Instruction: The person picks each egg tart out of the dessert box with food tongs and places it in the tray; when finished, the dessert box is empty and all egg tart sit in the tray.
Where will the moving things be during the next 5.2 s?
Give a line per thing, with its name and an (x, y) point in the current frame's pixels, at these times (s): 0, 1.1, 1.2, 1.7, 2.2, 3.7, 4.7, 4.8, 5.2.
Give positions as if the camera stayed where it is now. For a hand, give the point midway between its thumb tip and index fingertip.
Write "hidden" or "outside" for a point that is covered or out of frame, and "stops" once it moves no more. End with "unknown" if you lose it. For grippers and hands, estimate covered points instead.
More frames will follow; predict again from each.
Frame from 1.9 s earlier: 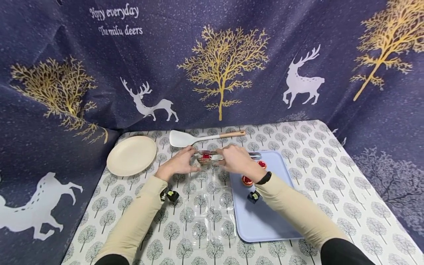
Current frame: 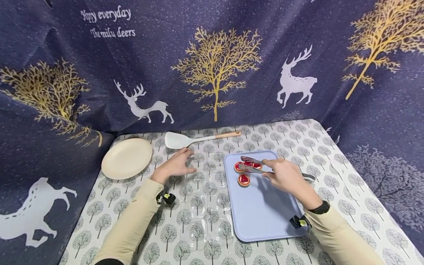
metal food tongs: (274, 170) (285, 182) (286, 182) (286, 185) (286, 183) (301, 174) (307, 177) stops
egg tart with red topping: (248, 166) (256, 174) (257, 174) (258, 178) stops
right hand: (262, 169) (273, 179) (273, 180) (273, 182) (278, 178) (296, 171) (304, 171) stops

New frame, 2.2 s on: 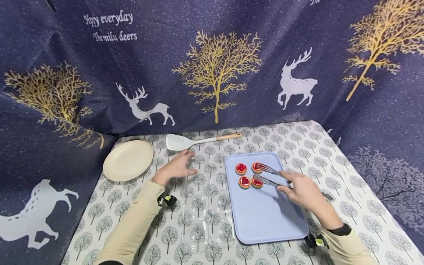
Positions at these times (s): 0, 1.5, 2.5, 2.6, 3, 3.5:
metal food tongs: (287, 184) (302, 176) (308, 179) stops
right hand: (279, 180) (297, 172) (305, 173) (305, 173) (305, 175) (305, 177)

